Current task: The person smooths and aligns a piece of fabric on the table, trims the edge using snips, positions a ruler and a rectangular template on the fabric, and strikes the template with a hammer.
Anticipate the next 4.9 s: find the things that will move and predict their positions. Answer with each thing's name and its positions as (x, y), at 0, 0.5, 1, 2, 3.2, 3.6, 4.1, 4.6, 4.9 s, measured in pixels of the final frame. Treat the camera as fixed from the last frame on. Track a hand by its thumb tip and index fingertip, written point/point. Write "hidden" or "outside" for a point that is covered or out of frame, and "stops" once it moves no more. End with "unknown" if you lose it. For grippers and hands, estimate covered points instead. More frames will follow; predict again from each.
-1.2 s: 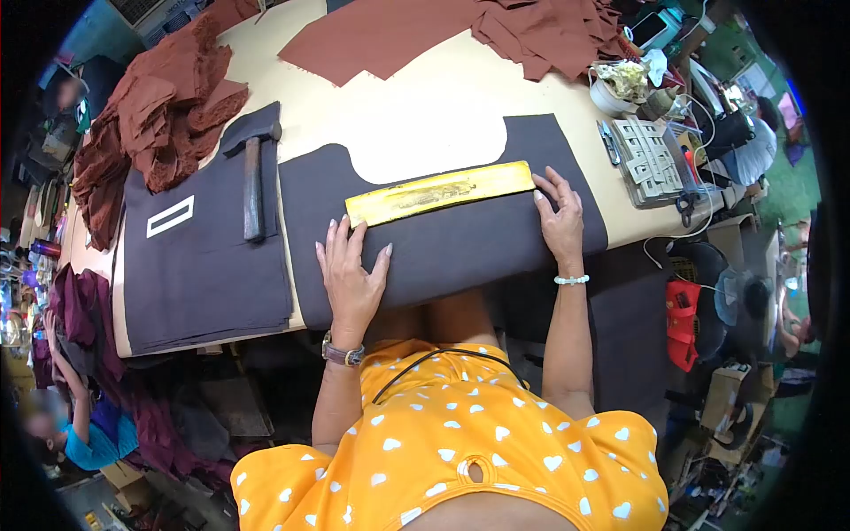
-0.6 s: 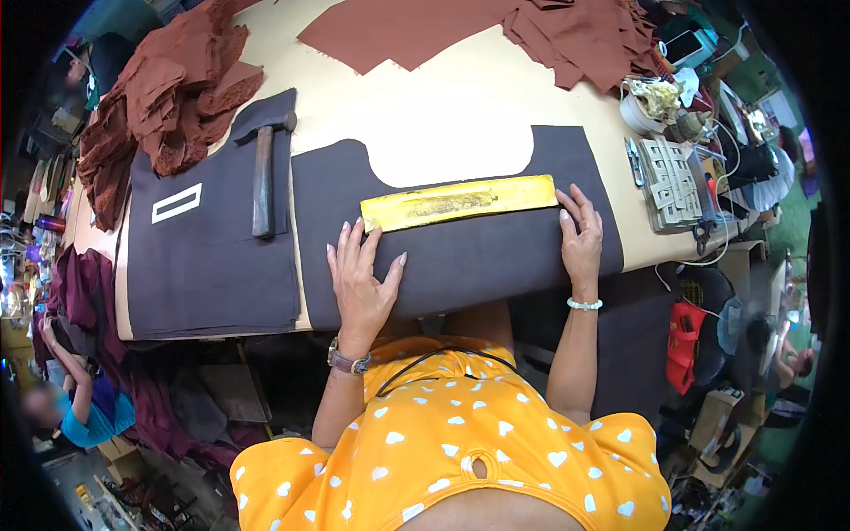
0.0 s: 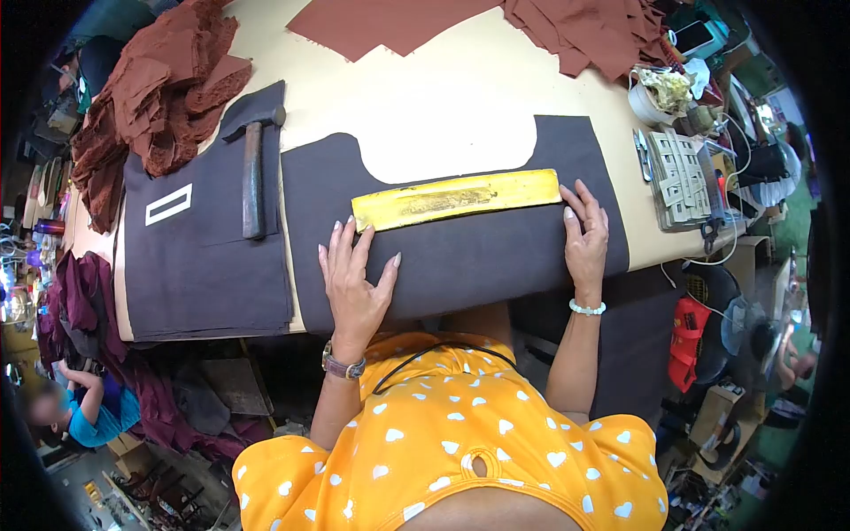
white rectangular slotted template: hidden hidden hidden (474, 240) (465, 236) (457, 235) (466, 234) stops
right hand: (569, 211)/(577, 184) (562, 210)/(562, 193) (678, 192)/(684, 186) (531, 217)/(542, 190) (527, 218)/(547, 197) (501, 227)/(506, 219) (418, 287)/(459, 217) (478, 262)/(541, 209) (496, 244)/(546, 208)

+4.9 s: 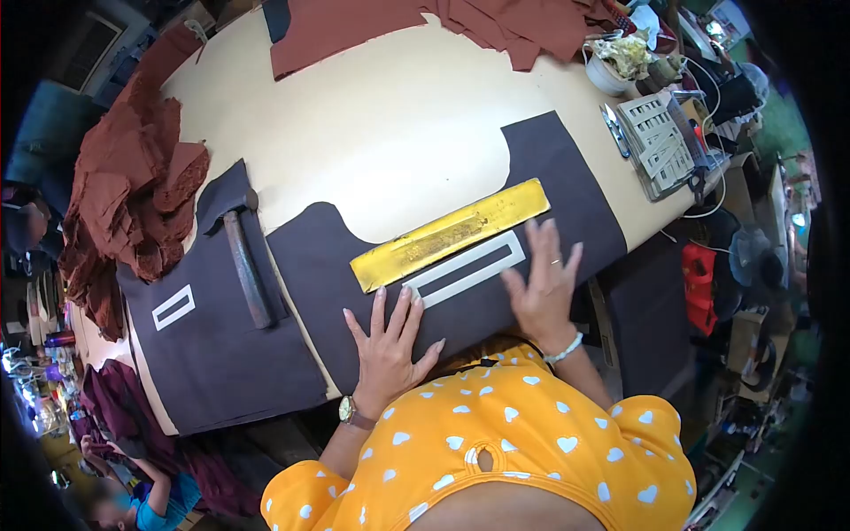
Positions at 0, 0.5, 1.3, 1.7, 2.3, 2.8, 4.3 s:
white rectangular slotted template: (465, 269) (464, 270) (464, 270) (370, 293) (174, 328) (169, 323) (169, 323)
dark gray fabric panel: (458, 303) (458, 303) (445, 308) (376, 328) (224, 348) (216, 330) (205, 335)
hammer: (244, 260) (244, 260) (244, 260) (244, 260) hidden hidden (268, 283)
left hand: (435, 342)/(418, 300) (429, 340)/(415, 308) (337, 305)/(301, 285) (241, 362)/(229, 337) (140, 342)/(110, 332) (160, 298)/(130, 308) (239, 279)/(208, 268)
right hand: (496, 276)/(535, 227) (548, 238)/(573, 200) (573, 175)/(595, 164) (526, 155)/(529, 147) (251, 242)/(216, 208) (244, 229)/(226, 187) (229, 239)/(218, 228)

